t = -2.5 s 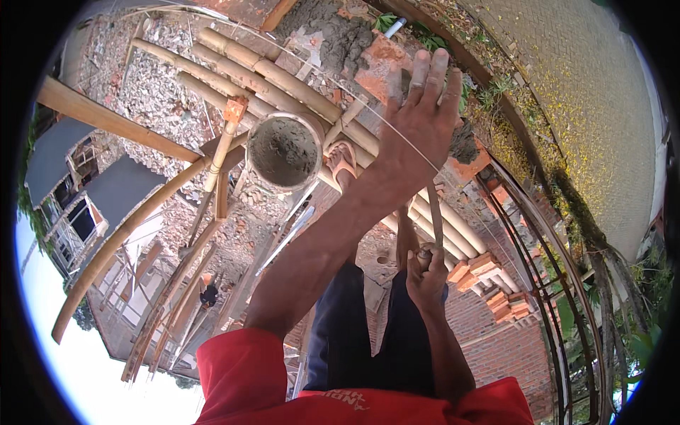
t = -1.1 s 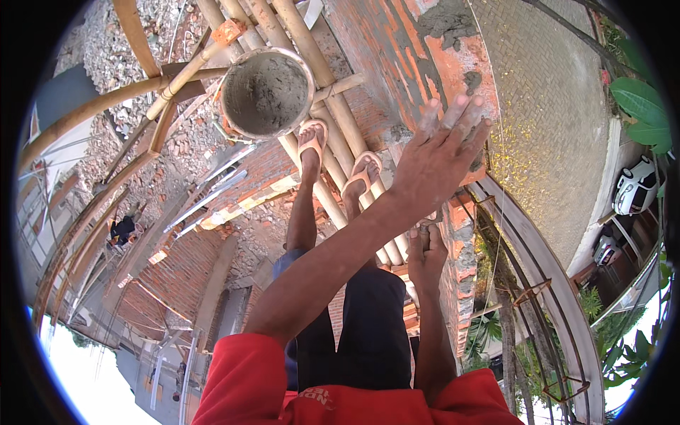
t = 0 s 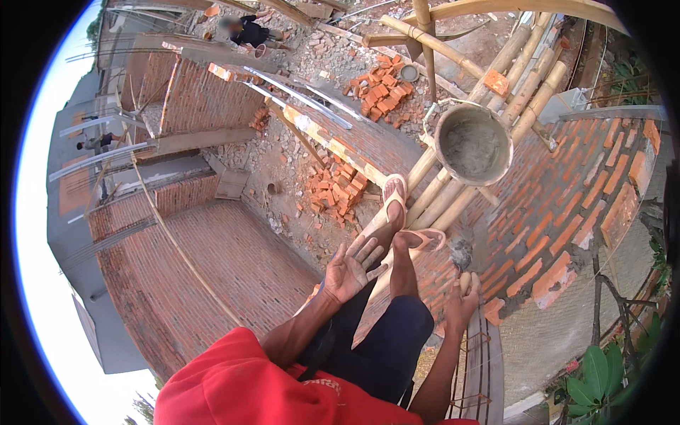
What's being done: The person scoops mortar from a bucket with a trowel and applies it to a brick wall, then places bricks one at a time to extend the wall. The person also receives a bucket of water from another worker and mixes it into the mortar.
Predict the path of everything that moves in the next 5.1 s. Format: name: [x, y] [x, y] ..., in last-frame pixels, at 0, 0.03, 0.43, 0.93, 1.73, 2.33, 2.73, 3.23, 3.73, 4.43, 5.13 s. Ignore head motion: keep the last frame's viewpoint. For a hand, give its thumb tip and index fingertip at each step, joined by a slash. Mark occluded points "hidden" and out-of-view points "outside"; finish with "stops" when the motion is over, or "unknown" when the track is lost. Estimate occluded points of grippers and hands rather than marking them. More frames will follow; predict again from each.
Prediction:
trowel with wooden handle: [462, 261] [462, 260] [482, 217] [491, 152] [477, 144] [461, 151] [476, 144] [471, 142] [470, 151] [476, 141] [483, 141]
left hand: [342, 240]/[366, 233] [342, 241]/[366, 234] [334, 226]/[359, 221] [329, 209]/[354, 203] [408, 137]/[405, 125] [353, 99]/[353, 86] [282, 151]/[285, 149] [372, 151]/[360, 142] [373, 164]/[366, 151] [390, 145]/[384, 134] [387, 118]/[386, 117]
right hand: [459, 283]/[475, 273] [461, 280]/[478, 269] [475, 225]/[491, 212] [478, 171]/[480, 171] [497, 165]/[500, 160] [485, 157]/[489, 149] [502, 148]/[504, 141] [492, 151]/[497, 145] [492, 164]/[497, 160] [496, 152]/[502, 148] [505, 155]/[510, 154]

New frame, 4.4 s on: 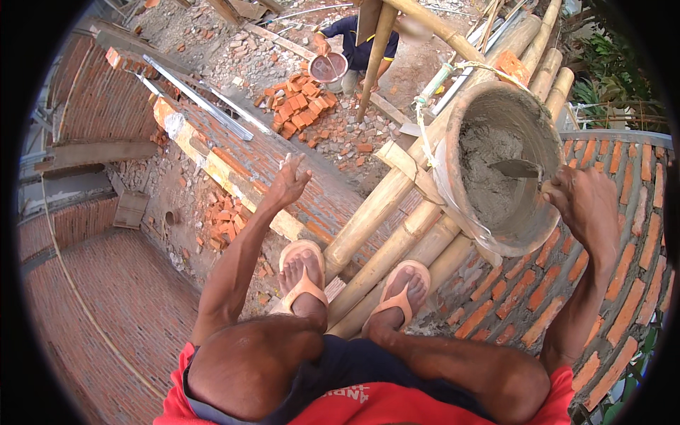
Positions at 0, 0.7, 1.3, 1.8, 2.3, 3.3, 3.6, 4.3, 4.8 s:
trowel with wooden handle: [525, 171] [524, 172] [531, 171] [530, 173] [533, 172] [530, 172] [535, 177] [546, 188] [546, 188]
red water bucket: [327, 67] [327, 67] [338, 109] [349, 129] [356, 123] [288, 118] [245, 154] [258, 240] [273, 229]
clear plastic cup: hidden [316, 87] [316, 87] [316, 87] [316, 87] [316, 87] [316, 87] [300, 165] [514, 172]
left hand: [311, 171]/[302, 152] [308, 126]/[306, 125] [325, 120]/[326, 127] [348, 140]/[351, 148] [349, 137]/[353, 140] [264, 87]/[272, 87] [176, 128]/[199, 140] [163, 240]/[193, 248] [170, 211]/[193, 218]
right hand: [553, 193]/[564, 187] [563, 199]/[577, 198] [557, 210]/[573, 207] [557, 213]/[575, 211] [559, 209]/[576, 208] [562, 195]/[576, 190] [498, 163]/[497, 134] [330, 230]/[311, 218] [552, 151]/[548, 168]

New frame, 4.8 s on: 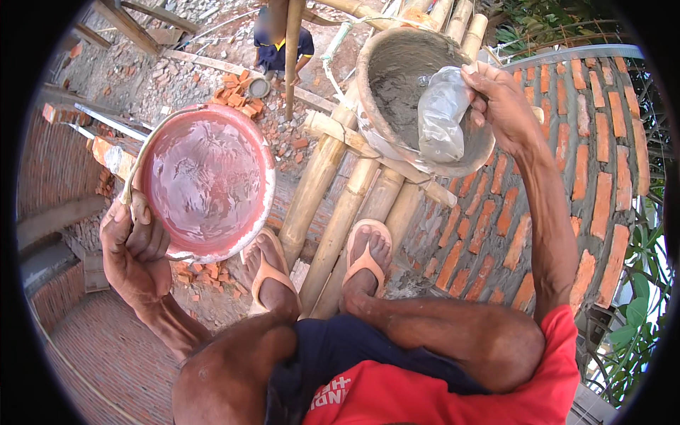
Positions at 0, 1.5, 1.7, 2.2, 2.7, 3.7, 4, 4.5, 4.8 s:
red water bucket: [204, 183] [214, 181] [209, 161] [167, 175] [90, 167] [99, 159] [105, 157] stops
clear plastic cup: [443, 114] [84, 160] stops
left hand: [117, 208]/[138, 212] [171, 196]/[197, 196] [113, 193]/[160, 149] [88, 156]/[110, 147] unknown
right hand: [464, 68]/[465, 84] [281, 237]/[268, 205] [200, 287]/[204, 243] [282, 235]/[275, 207] [377, 249]/[373, 235] [364, 247]/[358, 234] [363, 246]/[359, 234] [376, 251]/[371, 235] [374, 251]/[370, 235]

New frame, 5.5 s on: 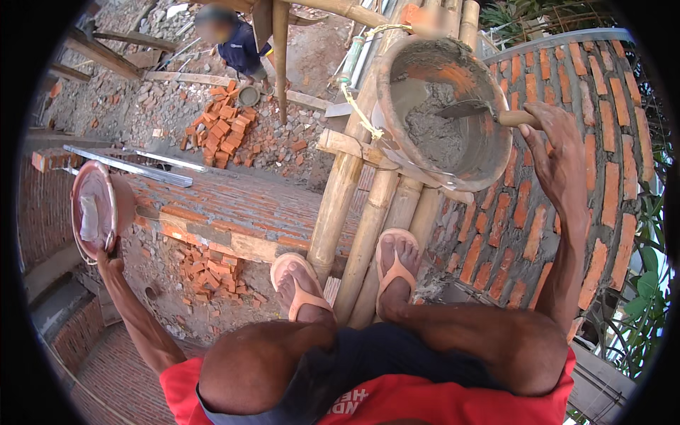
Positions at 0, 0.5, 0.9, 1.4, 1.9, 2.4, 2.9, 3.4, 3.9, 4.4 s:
trowel with wooden handle: [480, 110] [495, 108] [467, 108] [505, 126] [487, 136] [473, 160] [515, 144] [470, 175] [525, 126] [469, 201]
gray mortar bucket: [443, 114] [443, 114] [440, 111] [465, 126] [471, 133] [479, 138] [485, 150] [481, 144] [480, 145] [481, 165]
left hand: [104, 245]/[104, 247] [168, 115]/[143, 99] [399, 65]/[363, 52] [434, 87]/[420, 68] [448, 102]/[441, 81] [447, 105]/[437, 85] [468, 123]/[465, 103] [462, 124]/[454, 95] [469, 123]/[459, 106] [470, 140]/[463, 105]
right hand: [533, 124]/[532, 104] [530, 124]/[527, 120] [480, 128]/[479, 131] [533, 158]/[534, 154] [499, 164]/[501, 159] [475, 172]/[483, 173] [532, 171]/[534, 168] [477, 193]/[489, 203] [543, 154]/[550, 151] [486, 213]/[499, 228]

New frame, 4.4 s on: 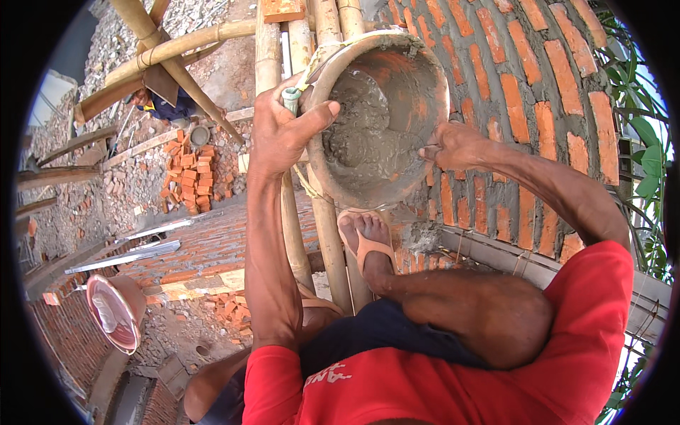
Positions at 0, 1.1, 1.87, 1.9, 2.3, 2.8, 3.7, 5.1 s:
trowel with wooden handle: [404, 152] [375, 129] [399, 67] [403, 60] [396, 121] [401, 107] [389, 91] [411, 52]
gray mortar bucket: [377, 120] [364, 108] [362, 105] [362, 104] [359, 99] [365, 102] [362, 100] [374, 99]
left hand: [338, 107]/[326, 72] [322, 101]/[307, 71] [311, 101]/[297, 86] [313, 101]/[300, 88] [311, 96]/[296, 81] [329, 98]/[316, 78] [315, 101]/[302, 89] [336, 93]/[321, 78]
right hand: [426, 156]/[449, 164] [411, 133]/[423, 160] [433, 90]/[446, 80] [439, 76]/[454, 69] [426, 124]/[431, 117] [429, 116]/[438, 112] [430, 93]/[451, 105] [437, 66]/[450, 64]

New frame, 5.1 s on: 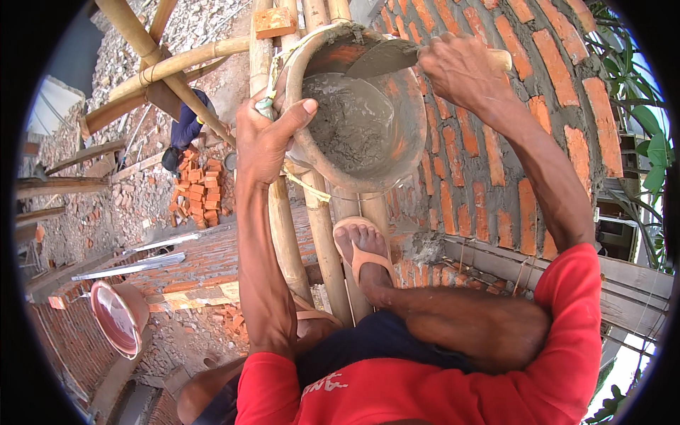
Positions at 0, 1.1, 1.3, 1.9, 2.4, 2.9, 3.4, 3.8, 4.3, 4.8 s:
trowel with wooden handle: [395, 57] [374, 76] [354, 101] [375, 101] [386, 72] [373, 130] [360, 99] [378, 85] [393, 74] [372, 133]
gray mortar bucket: [354, 106] [347, 108] [348, 108] [361, 106] [359, 107] [351, 106] [350, 104] [368, 103] [371, 104] [359, 108]
left hand: [315, 103]/[303, 89] [295, 102]/[283, 97] [302, 105]/[289, 99] [324, 98]/[308, 94] [321, 102]/[307, 91] [308, 100]/[297, 96] [309, 98]/[300, 93] [320, 98]/[308, 95] [315, 95]/[301, 96] [311, 100]/[297, 94]
right hand: [422, 69]/[436, 66] [405, 86]/[424, 90] [380, 105]/[388, 100] [394, 118]/[412, 114] [410, 84]/[427, 85] [395, 121]/[414, 140] [382, 112]/[391, 101] [405, 105]/[413, 103] [420, 93]/[431, 92] [392, 126]/[413, 144]

